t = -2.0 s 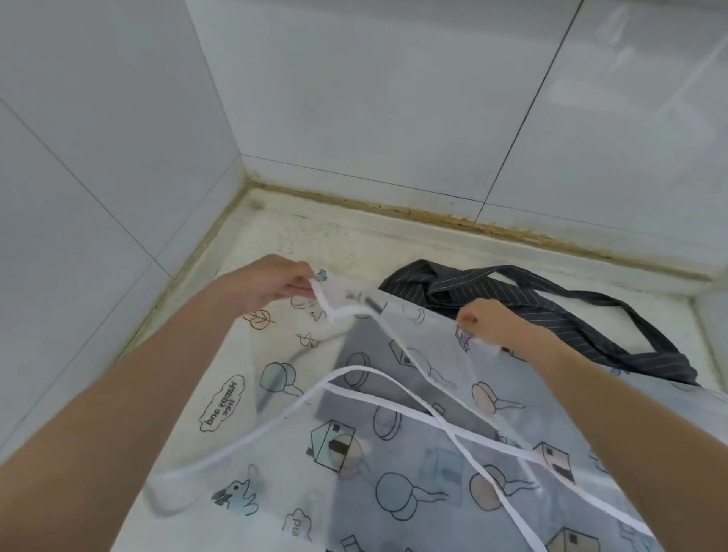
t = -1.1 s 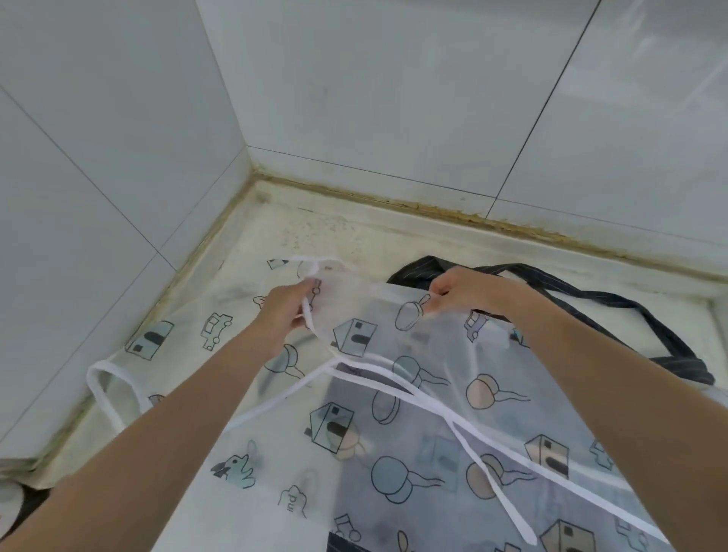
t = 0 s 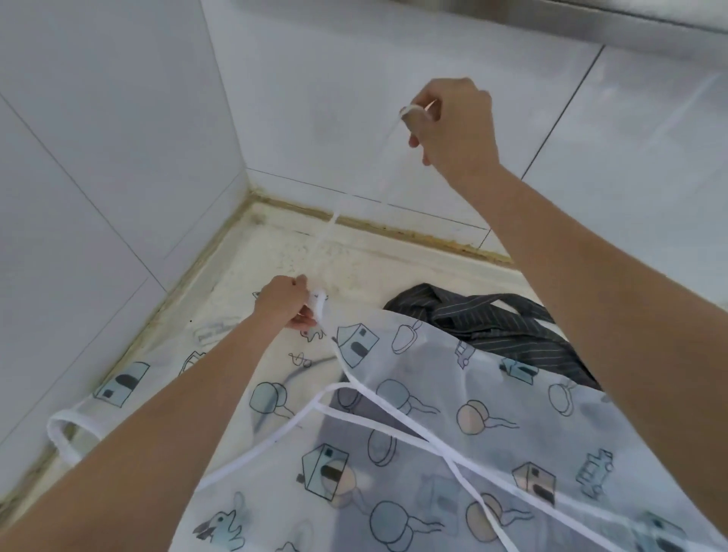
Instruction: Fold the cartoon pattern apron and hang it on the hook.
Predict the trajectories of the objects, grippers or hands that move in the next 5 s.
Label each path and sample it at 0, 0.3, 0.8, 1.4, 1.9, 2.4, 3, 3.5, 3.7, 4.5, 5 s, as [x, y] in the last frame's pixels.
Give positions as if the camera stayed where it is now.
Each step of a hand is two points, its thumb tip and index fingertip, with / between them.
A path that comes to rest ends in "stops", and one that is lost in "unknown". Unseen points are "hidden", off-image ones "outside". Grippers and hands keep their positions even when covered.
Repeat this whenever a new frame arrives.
translucent white cartoon-pattern apron: [396, 438] [400, 445] [404, 459] [398, 446] [403, 429] [398, 437] [399, 427] [410, 444] [406, 444] [406, 449] [409, 452]
left hand: [300, 279]/[310, 301] [281, 255]/[297, 262] [305, 407]/[283, 402] [327, 313]/[306, 293] [308, 279]/[307, 275] [307, 264]/[307, 270] [308, 292]/[288, 264] [376, 400]/[398, 345] [375, 402]/[399, 351] [406, 336]/[406, 332] [419, 330]/[407, 331]
right hand: [412, 113]/[406, 122] [406, 133]/[411, 141] [472, 459]/[473, 439] [456, 364]/[454, 367] [468, 338]/[466, 343] [468, 342]/[466, 348] [463, 324]/[462, 307] [444, 455]/[443, 373] [443, 385]/[449, 347] [509, 355]/[505, 357] [490, 354]/[497, 350]

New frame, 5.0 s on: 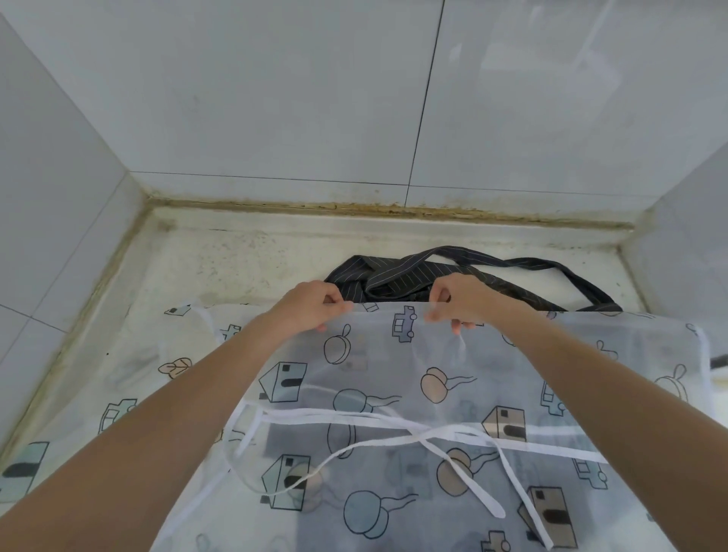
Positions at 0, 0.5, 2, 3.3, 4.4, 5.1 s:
left hand: [352, 307]/[341, 311] [346, 296]/[340, 304] [436, 388]/[439, 313] [300, 385]/[298, 316] [242, 345]/[216, 305] [253, 417]/[299, 403]
right hand: [429, 315]/[435, 309] [436, 312]/[437, 319] [454, 387]/[453, 310] [392, 374]/[377, 322] [349, 402]/[312, 320] [368, 483]/[367, 455]

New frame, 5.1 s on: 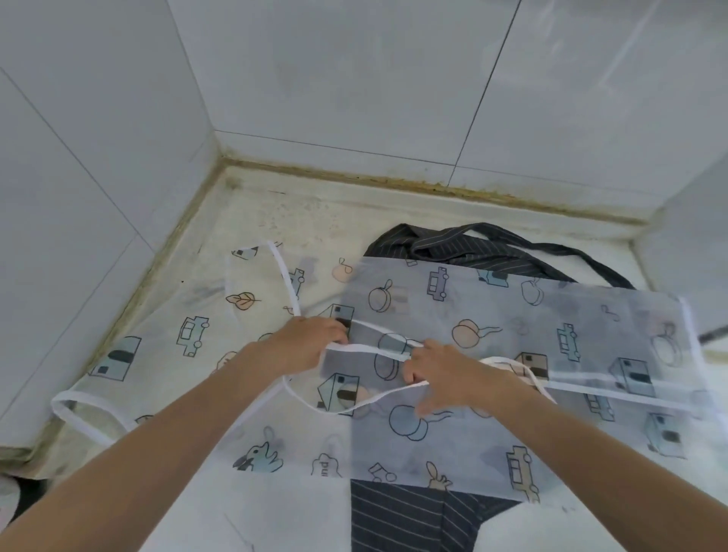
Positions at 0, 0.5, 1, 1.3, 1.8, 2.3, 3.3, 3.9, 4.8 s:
translucent white cartoon-pattern apron: [398, 364] [415, 370] [416, 379] [425, 370] [413, 367] [410, 382] [401, 378] [401, 380] [416, 384]
left hand: [313, 342]/[350, 338] [431, 364]/[431, 333] [461, 376]/[466, 349] [435, 338]/[429, 335] [395, 371]/[403, 327] [373, 425]/[396, 336] [326, 352]/[323, 359] [321, 400]/[344, 351] [408, 295]/[423, 273]
right hand: [413, 402]/[410, 383] [485, 307]/[492, 303] [499, 370]/[513, 370] [591, 321]/[610, 314] [516, 379]/[506, 342] [499, 437]/[476, 341] [433, 347]/[430, 337] [469, 377]/[448, 344] [560, 329]/[551, 277]

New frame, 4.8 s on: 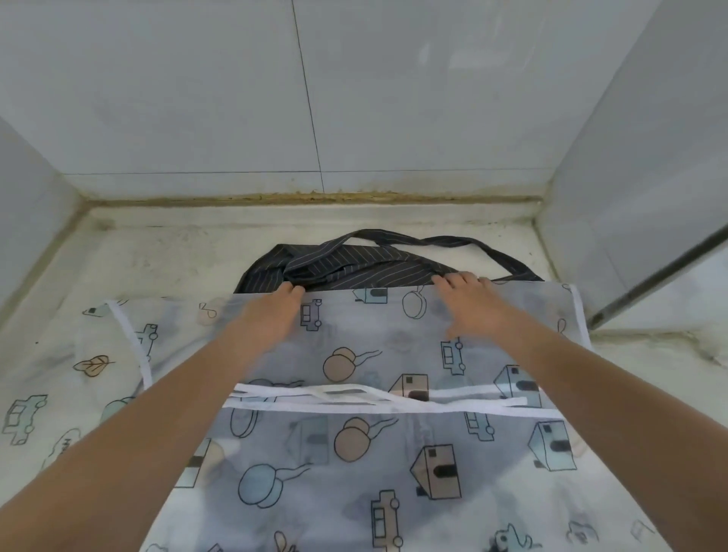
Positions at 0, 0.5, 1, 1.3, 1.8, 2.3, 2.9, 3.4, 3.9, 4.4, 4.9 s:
translucent white cartoon-pattern apron: [290, 415] [296, 412] [293, 411] [291, 413] [289, 399] [282, 442] [286, 453] [285, 463] [286, 462] [286, 463] [299, 450]
left hand: [279, 319]/[298, 291] [306, 299]/[303, 285] [314, 299]/[308, 299] [314, 308]/[303, 295] [271, 308]/[262, 299] [305, 494]/[321, 457] [304, 527]/[306, 518] [306, 537]/[306, 520] [302, 535]/[293, 537] [310, 538]/[300, 542] [379, 489]/[388, 394]
right hand: [446, 330]/[436, 275] [449, 292]/[457, 292] [444, 301]/[445, 293] [442, 304]/[450, 292] [480, 268]/[484, 258] [532, 507]/[522, 459] [505, 491]/[492, 423] [482, 490]/[469, 433] [410, 499]/[386, 482] [408, 529]/[390, 498] [411, 505]/[400, 430]

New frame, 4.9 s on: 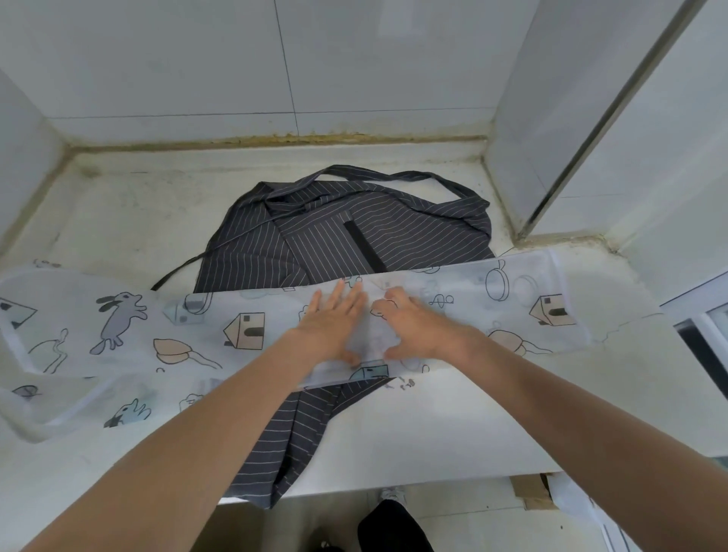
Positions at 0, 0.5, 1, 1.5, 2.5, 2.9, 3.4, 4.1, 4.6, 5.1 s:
translucent white cartoon-pattern apron: [290, 330] [292, 330] [291, 318] [289, 308] [297, 315] [294, 314] [332, 310] [318, 308] [327, 305] [283, 302]
left hand: [359, 358]/[362, 288] [357, 362]/[365, 285] [347, 353]/[362, 280] [446, 361]/[462, 288] [468, 370]/[481, 288] [467, 369]/[475, 292] [310, 347]/[306, 279] [123, 249]/[108, 237] [173, 262]/[166, 257] outside
right hand: [383, 360]/[373, 312] [460, 359]/[436, 274] [472, 361]/[471, 277] [510, 348]/[492, 278] [508, 360]/[487, 286] [512, 334]/[489, 286] [470, 308]/[458, 269] [258, 351]/[240, 274] [272, 325]/[241, 278] [252, 345]/[238, 265]

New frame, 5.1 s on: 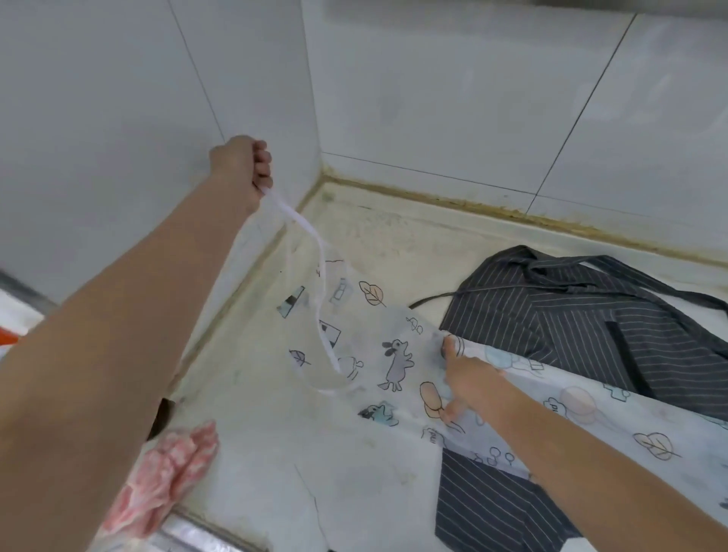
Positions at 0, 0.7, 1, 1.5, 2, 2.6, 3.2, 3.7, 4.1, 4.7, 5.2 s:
translucent white cartoon-pattern apron: [535, 410] [531, 408] [531, 414] [532, 416] [531, 418] [534, 416] [539, 422] [538, 425] [537, 423] [547, 425] [534, 437]
left hand: [252, 155]/[258, 148] [335, 326]/[307, 320] [327, 279]/[325, 276] [270, 290]/[272, 251] [320, 294]/[326, 279] [280, 228]/[284, 218] [330, 291]/[351, 315] [245, 278]/[208, 263] [328, 425]/[348, 376] [309, 391]/[340, 372] [320, 442]/[328, 401]
right hand: [448, 419]/[447, 330] [422, 382]/[416, 345] [399, 421]/[399, 365] [403, 426]/[408, 367] [401, 415]/[404, 367] [407, 420]/[411, 382] [407, 428]/[412, 384] [409, 427]/[414, 389] [388, 391]/[382, 382] [414, 403]/[418, 391] [414, 428]/[407, 418]

